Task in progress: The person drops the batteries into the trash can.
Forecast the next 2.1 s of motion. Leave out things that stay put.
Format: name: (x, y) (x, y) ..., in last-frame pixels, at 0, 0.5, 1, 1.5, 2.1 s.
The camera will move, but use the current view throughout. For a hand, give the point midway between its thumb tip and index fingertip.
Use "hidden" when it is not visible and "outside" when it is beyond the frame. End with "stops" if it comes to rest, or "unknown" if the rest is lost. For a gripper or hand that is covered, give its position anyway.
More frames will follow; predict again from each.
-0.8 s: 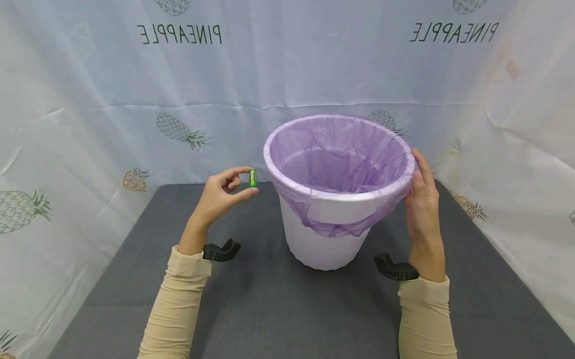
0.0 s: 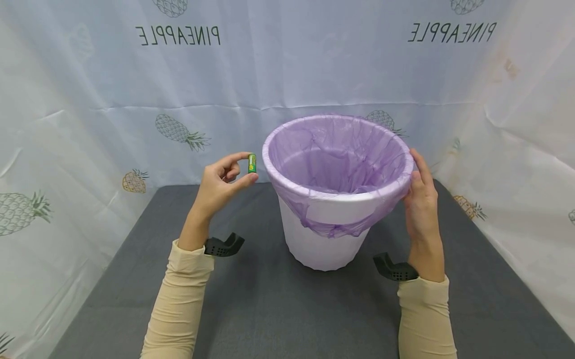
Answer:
small green battery: (252, 164) (258, 157) (269, 154) (270, 155) hidden
left hand: (252, 168) (257, 161) (270, 157) (270, 159) (263, 158)

